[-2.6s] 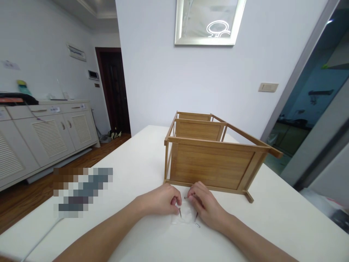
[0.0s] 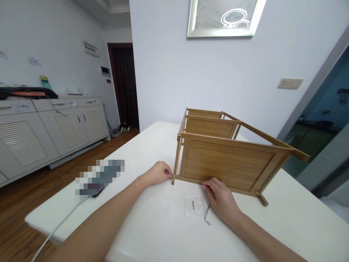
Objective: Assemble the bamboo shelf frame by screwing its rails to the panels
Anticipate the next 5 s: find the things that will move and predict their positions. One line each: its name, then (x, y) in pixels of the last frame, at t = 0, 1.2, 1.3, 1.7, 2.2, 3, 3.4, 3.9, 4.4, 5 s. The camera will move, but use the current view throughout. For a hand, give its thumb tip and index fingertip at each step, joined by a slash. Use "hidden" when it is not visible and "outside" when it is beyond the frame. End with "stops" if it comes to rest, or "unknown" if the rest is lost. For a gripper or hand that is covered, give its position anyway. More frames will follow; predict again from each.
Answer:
right hand: (206, 185)/(202, 186) (206, 183)/(206, 184) (206, 183)/(205, 184) (206, 183)/(205, 183) (207, 183)/(206, 184) (192, 181)/(187, 183) stops

